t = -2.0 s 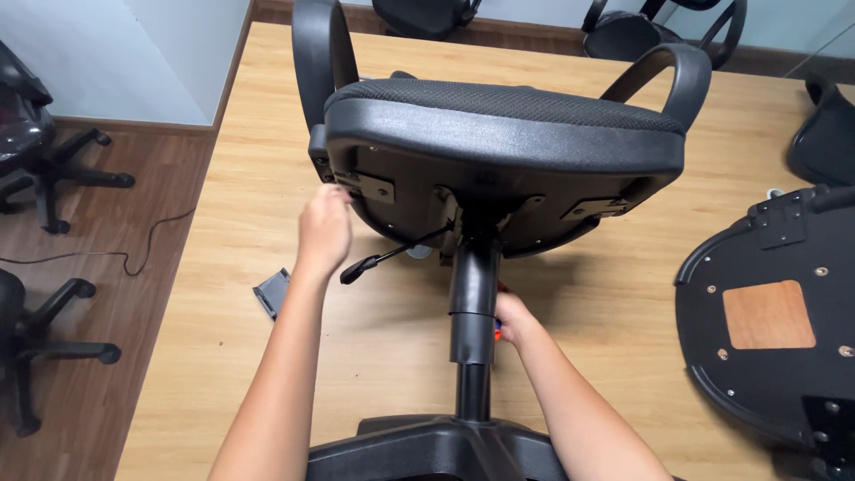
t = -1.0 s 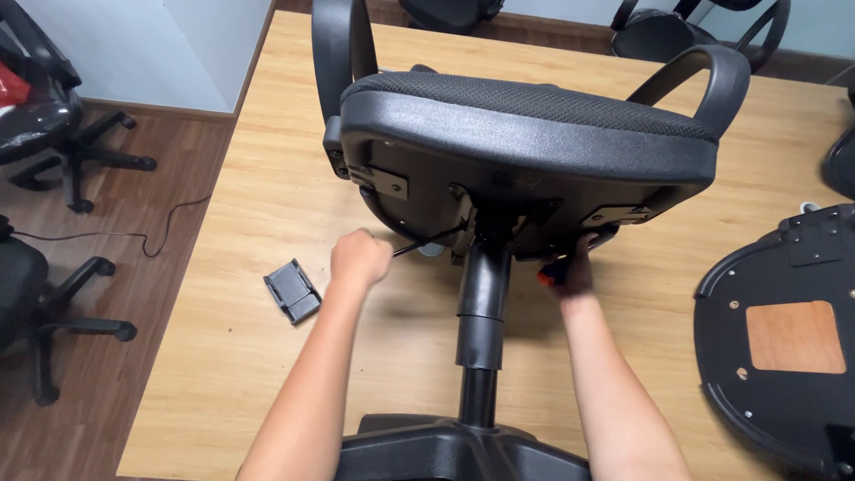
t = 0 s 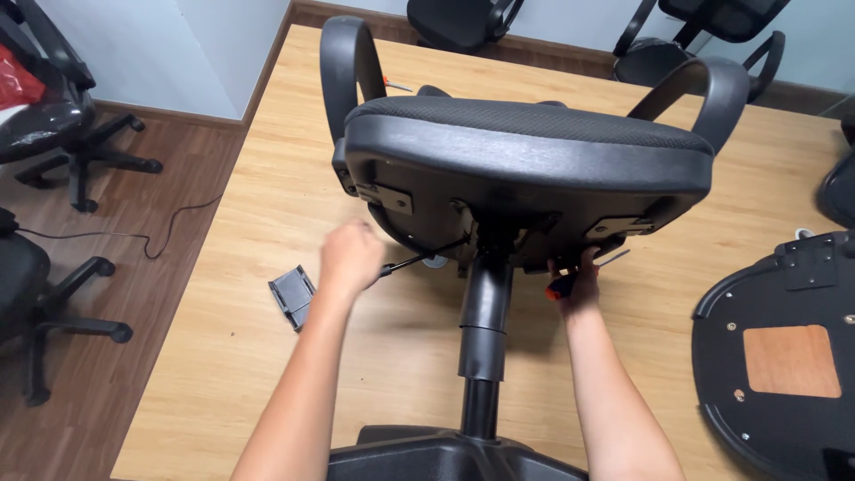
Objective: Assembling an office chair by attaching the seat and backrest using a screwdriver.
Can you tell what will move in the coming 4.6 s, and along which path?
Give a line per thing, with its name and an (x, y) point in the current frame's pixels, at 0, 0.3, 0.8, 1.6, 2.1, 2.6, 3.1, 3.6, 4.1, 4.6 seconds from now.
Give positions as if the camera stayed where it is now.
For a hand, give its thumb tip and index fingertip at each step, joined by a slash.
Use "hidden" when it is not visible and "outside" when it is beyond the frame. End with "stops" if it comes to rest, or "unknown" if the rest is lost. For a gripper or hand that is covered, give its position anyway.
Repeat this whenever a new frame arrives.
left hand: (370, 231)/(371, 232) (449, 289)/(450, 296) (433, 265)/(442, 271) (443, 255)/(436, 247) (441, 249)/(440, 249) (441, 242)/(443, 250) (444, 244)/(437, 243) (439, 249)/(436, 247) stops

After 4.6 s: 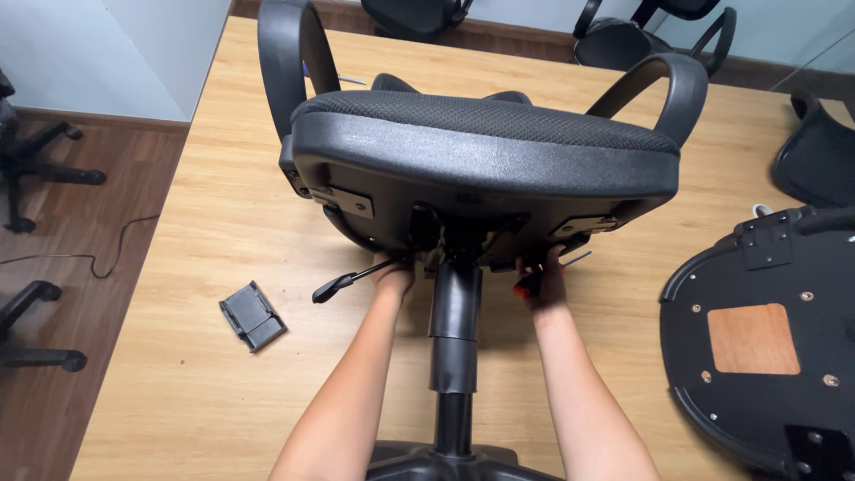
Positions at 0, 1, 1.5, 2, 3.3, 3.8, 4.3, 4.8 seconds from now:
orange and blue screwdriver: (540, 278) (539, 278) (538, 278) (540, 283) (424, 338) (427, 308) stops
black office chair with armrests: (466, 218) (465, 219) (464, 219) (466, 222) (490, 218) (490, 218) (489, 223) (483, 227)
left hand: (409, 253)/(406, 254) (414, 250)/(410, 251) (409, 251)/(405, 258) (408, 259)/(410, 258) (420, 277)/(419, 273) (417, 183)/(388, 180) (441, 190)/(426, 124) (436, 191)/(419, 133)
right hand: (560, 245)/(540, 239) (560, 246)/(538, 242) (559, 247)/(539, 242) (561, 248)/(541, 245) (420, 329)/(415, 327) (425, 300)/(425, 302) (427, 301)/(426, 305) (428, 300)/(424, 309)

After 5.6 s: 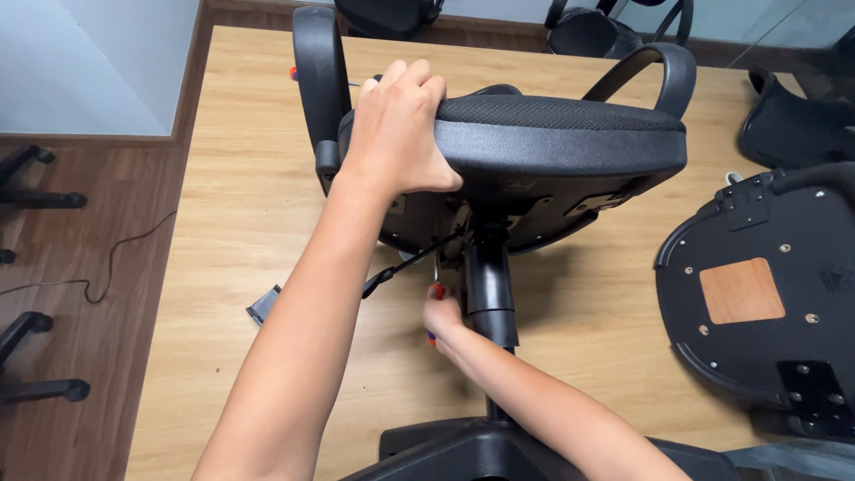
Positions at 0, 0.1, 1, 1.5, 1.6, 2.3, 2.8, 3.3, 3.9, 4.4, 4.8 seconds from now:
left hand: (448, 168)/(433, 115) (448, 169)/(432, 116) (451, 168)/(434, 113) (449, 169)/(432, 111) (450, 168)/(433, 111) (449, 166)/(432, 110) (450, 167)/(429, 109) (451, 167)/(431, 109) (450, 168)/(431, 112) (425, 338)/(405, 333) (424, 337)/(416, 343)
right hand: (431, 287)/(433, 292) (432, 286)/(431, 297) (432, 287)/(432, 288) (434, 289)/(438, 287) (433, 288)/(436, 286) (433, 288)/(430, 287) (430, 288)/(434, 294) (436, 286)/(424, 295) (427, 284)/(431, 295) (412, 288)/(410, 298) (415, 293)/(416, 305)

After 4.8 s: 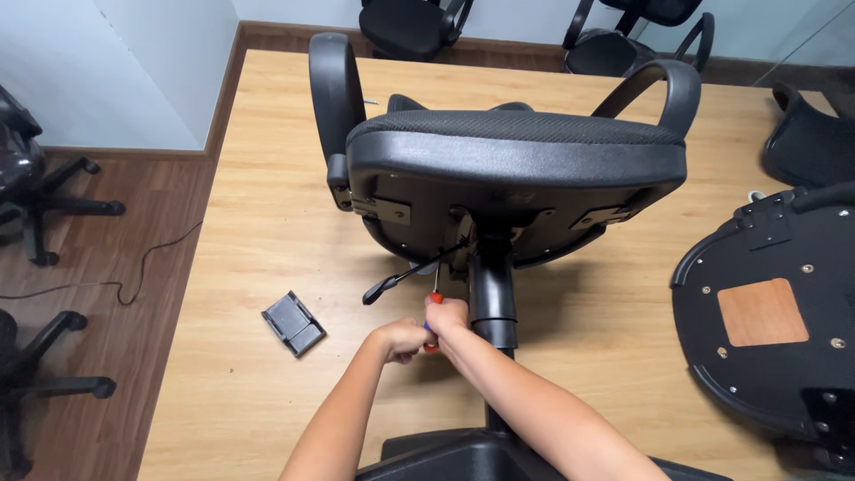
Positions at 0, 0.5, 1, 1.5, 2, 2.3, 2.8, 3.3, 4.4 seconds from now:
right hand: (428, 297)/(428, 310) (427, 302)/(433, 306) (430, 303)/(437, 302) (429, 302)/(441, 298) (431, 304)/(442, 292) (428, 306)/(440, 295) (426, 303)/(433, 303) (429, 306)/(439, 302) (430, 307)/(433, 307)

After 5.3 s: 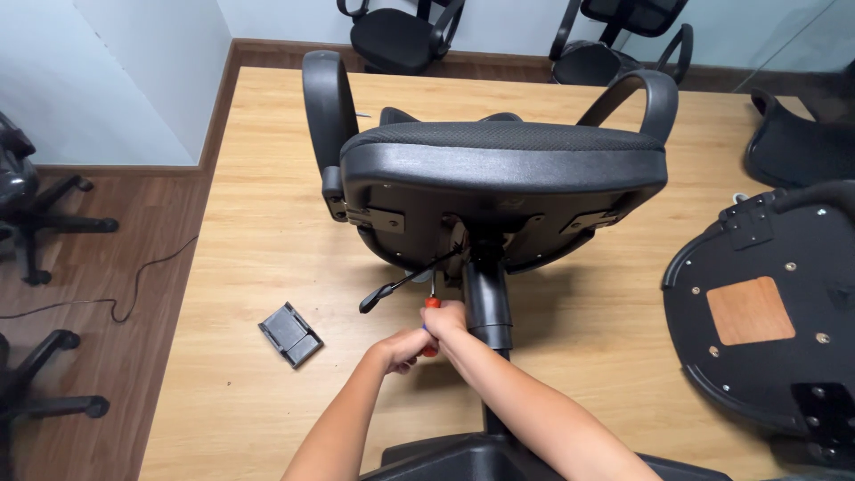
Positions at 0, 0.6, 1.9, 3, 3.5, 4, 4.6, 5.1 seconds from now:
orange and blue screwdriver: (433, 309) (432, 310) (431, 308) (430, 311) (435, 309) (432, 313) (435, 314) (465, 324)
left hand: (435, 346)/(425, 355) (436, 350)/(422, 357) (435, 349)/(419, 357) (436, 355)/(417, 352) (440, 357)/(428, 356) (438, 355)/(421, 361) (438, 361)/(428, 356) (431, 321)/(444, 319)
right hand: (423, 310)/(428, 312) (427, 316)/(428, 316) (424, 311)/(429, 313) (422, 318)/(430, 317) (431, 318)/(429, 318) (422, 317)/(431, 317) (427, 321)/(425, 323) (458, 312)/(449, 316)

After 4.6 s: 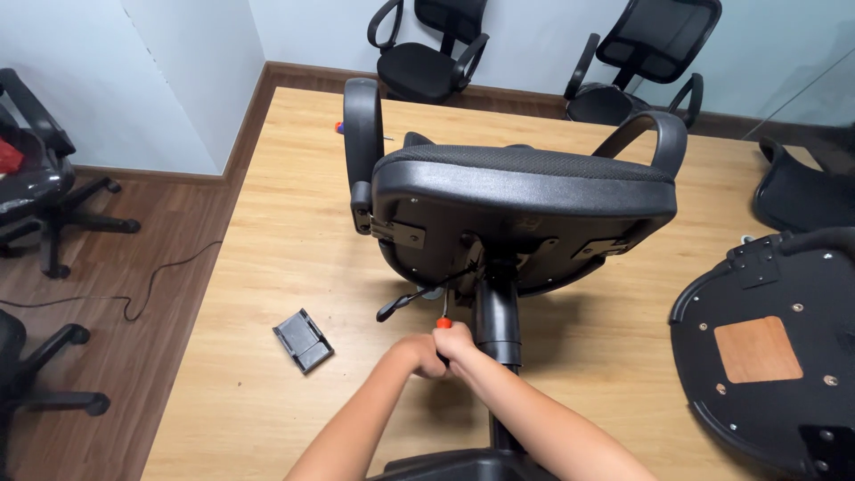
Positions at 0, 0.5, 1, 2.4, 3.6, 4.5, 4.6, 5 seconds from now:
orange and blue screwdriver: (444, 326) (475, 334) (537, 330) (559, 299) (562, 299) (566, 299) (562, 298) (561, 309)
left hand: (444, 371)/(435, 366) (441, 328)/(454, 328) (534, 268)/(526, 259) (527, 233)/(536, 238) (532, 239)/(535, 240) (529, 239)/(533, 240) (529, 239)/(533, 241) (542, 260)/(546, 255)
right hand: (436, 332)/(433, 334) (469, 321)/(459, 324) (537, 321)/(523, 313) (554, 300)/(549, 290) (558, 298)/(553, 288) (561, 300)/(562, 287) (560, 298)/(558, 287) (570, 291)/(546, 292)

